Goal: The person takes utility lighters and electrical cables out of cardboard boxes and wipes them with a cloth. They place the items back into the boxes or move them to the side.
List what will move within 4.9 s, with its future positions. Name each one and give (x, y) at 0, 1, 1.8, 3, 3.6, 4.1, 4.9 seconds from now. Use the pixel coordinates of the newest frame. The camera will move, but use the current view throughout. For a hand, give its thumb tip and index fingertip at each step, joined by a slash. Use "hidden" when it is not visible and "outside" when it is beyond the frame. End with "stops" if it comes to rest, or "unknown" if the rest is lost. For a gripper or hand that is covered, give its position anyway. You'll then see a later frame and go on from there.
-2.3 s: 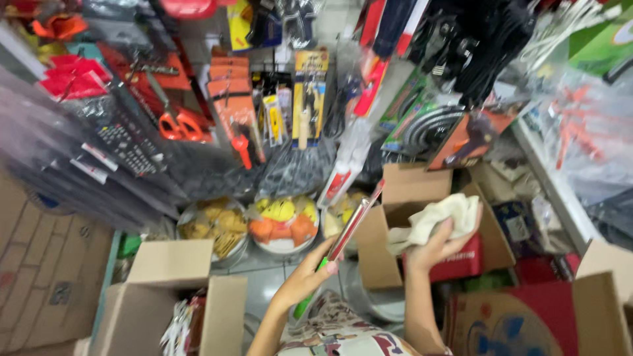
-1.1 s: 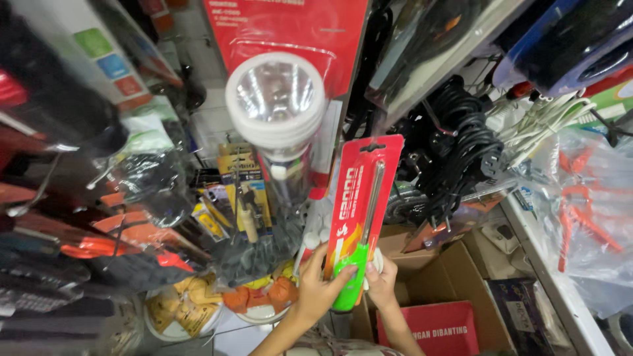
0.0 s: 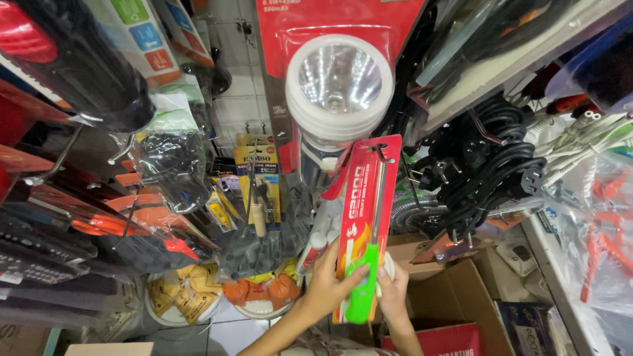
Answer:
green utility lighter in red pack: (368, 229) (344, 176) (317, 173) stops
cream wiping cloth: (387, 267) (358, 208) (316, 331) outside outside outside outside
left hand: (364, 269)/(352, 235) (328, 202)/(320, 200) (279, 344)/(278, 333) outside outside outside outside
right hand: (381, 266)/(371, 257) (359, 193)/(355, 187) (314, 311)/(308, 302) outside outside outside outside

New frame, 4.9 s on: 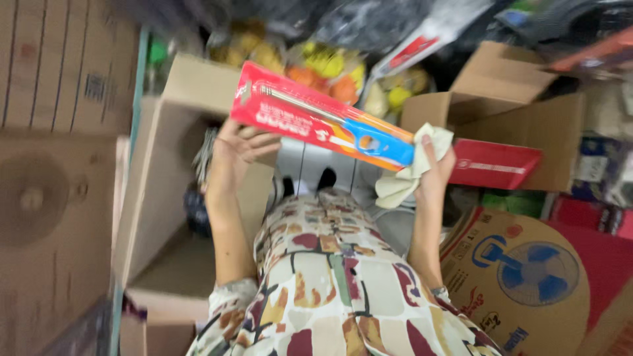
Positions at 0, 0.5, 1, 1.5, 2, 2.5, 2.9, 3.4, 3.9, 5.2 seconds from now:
blue utility lighter in red pack: (324, 119) (375, 100) (426, 130) (416, 160) (470, 134) (423, 110) (397, 47) (416, 106) (382, 78) (528, 11)
cream wiping cloth: (415, 166) (479, 157) (473, 100) (504, 97) (570, 133) (434, 136) (415, 158) (513, 95) (392, 125) hidden
left hand: (223, 120)/(255, 103) (381, 116)/(384, 113) (427, 140)/(425, 125) (430, 154)/(427, 141) (437, 142)/(442, 133) (415, 123)/(414, 106) (394, 60)/(403, 48) (418, 107)/(423, 97) (373, 111)/(386, 75) (526, 5)/outside
right hand: (426, 136)/(428, 132) (492, 142)/(490, 136) (479, 96)/(501, 78) (492, 105)/(520, 87) (609, 110)/(618, 101) (436, 134)/(435, 116) (413, 159)/(418, 142) (518, 103)/(562, 80) (384, 141)/(388, 117) (433, 132)/(436, 123)

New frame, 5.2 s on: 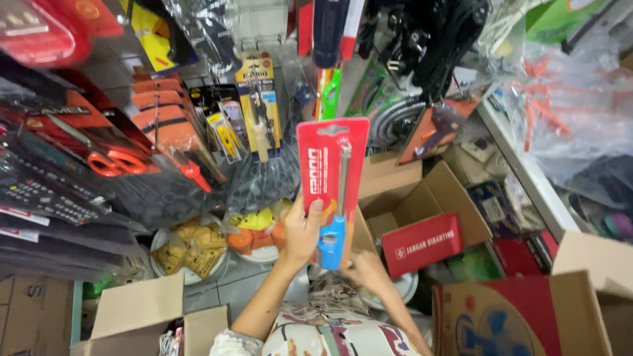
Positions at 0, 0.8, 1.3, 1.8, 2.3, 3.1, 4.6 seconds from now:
blue utility lighter in red pack: (331, 193) (374, 118) (376, 102) (347, 154) (343, 144) (364, 93) (339, 82)
cream wiping cloth: hidden (397, 147) (383, 167) (426, 137) (364, 185) (393, 113) (368, 61)
left hand: (319, 199)/(321, 186) (375, 97)/(369, 95) (384, 118)/(400, 118) (346, 161)/(361, 158) (364, 169)/(355, 145) (378, 125)/(357, 87) (359, 96)/(332, 67)
right hand: (341, 269)/(340, 259) (384, 147)/(390, 135) (369, 168)/(376, 153) (431, 124)/(430, 120) (354, 189)/(351, 175) (389, 100)/(385, 105) (362, 46)/(359, 53)

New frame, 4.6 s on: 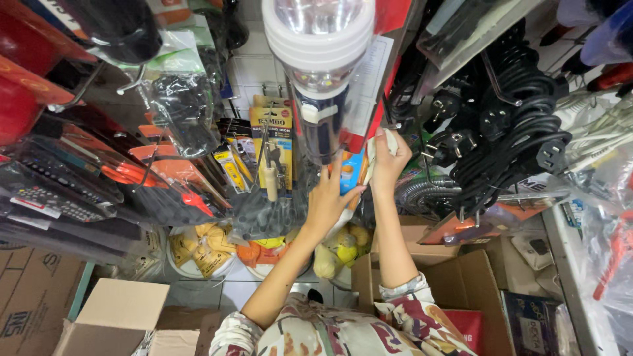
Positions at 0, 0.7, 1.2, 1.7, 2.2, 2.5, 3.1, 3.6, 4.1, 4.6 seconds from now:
cream wiping cloth: (384, 148) (378, 171) (370, 228) (300, 308) outside outside outside outside outside outside
left hand: (365, 188)/(338, 152) (357, 195)/(328, 163) (335, 228)/(310, 197) (272, 331)/(246, 298) outside outside outside outside outside outside
right hand: (380, 132)/(375, 137) (388, 154)/(385, 154) (385, 209)/(380, 208) (310, 285)/(306, 283) outside outside outside outside outside outside

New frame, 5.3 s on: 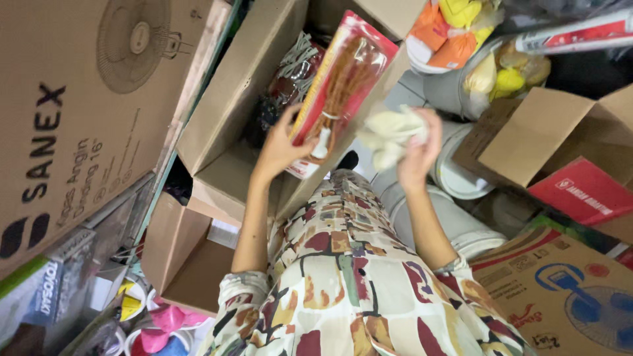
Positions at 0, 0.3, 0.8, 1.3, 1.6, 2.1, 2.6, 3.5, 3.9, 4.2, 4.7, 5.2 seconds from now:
cream wiping cloth: (392, 134) (341, 122) (440, 67) (442, 142) (438, 218) (426, 216) (502, 222) (615, 214) (515, 193) (606, 180) (521, 204) (583, 185)
brown extension cord in red pack: (339, 91) (356, 108) (370, 236) (377, 241) (386, 227) (424, 209) (417, 199) (568, 221) (543, 251) (551, 259) (489, 255) (473, 253)
left hand: (317, 142)/(305, 109) (328, 164)/(315, 124) (330, 226)/(325, 184) (327, 238)/(329, 193) (271, 173)/(271, 153) (305, 161)/(328, 132) (347, 149)/(347, 133) (501, 182)/(500, 171) (490, 202)/(485, 191) (474, 206)/(481, 195) (451, 199)/(455, 198) (421, 203)/(427, 194)
right hand: (410, 137)/(408, 116) (325, 144)/(326, 133) (448, 53)/(450, 42) (437, 150)/(425, 129) (497, 159)/(480, 136) (504, 196)/(495, 182) (554, 238)/(543, 210) (577, 240)/(598, 214) (505, 181)/(525, 165) outside (471, 204)/(497, 184) outside

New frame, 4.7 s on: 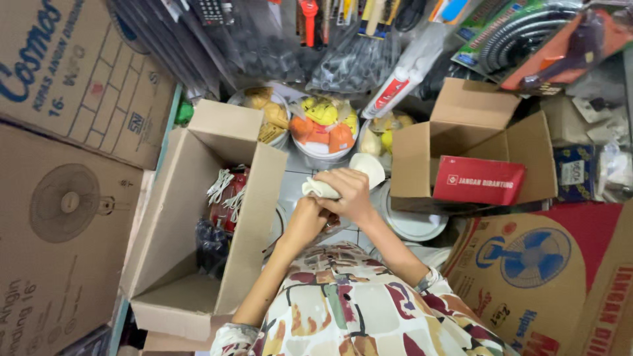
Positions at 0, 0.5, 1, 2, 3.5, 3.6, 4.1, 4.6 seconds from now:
cream wiping cloth: (341, 180) (385, 153) (342, 195) (471, 110) (509, 38) (508, 29) stops
brown extension cord in red pack: (326, 220) (312, 214) (293, 193) (452, 79) (505, 8) (508, 1) (504, 4) outside
left hand: (328, 209)/(332, 208) (302, 220)/(303, 211) (274, 189)/(270, 180) (471, 38)/(467, 36) outside outside outside outside
right hand: (310, 196)/(317, 174) (428, 131)/(394, 123) (334, 202)/(328, 193) (459, 108)/(454, 111) (506, 32)/(490, 40) (504, 24)/(488, 33) (496, 32)/(486, 36) (498, 29)/(489, 36)

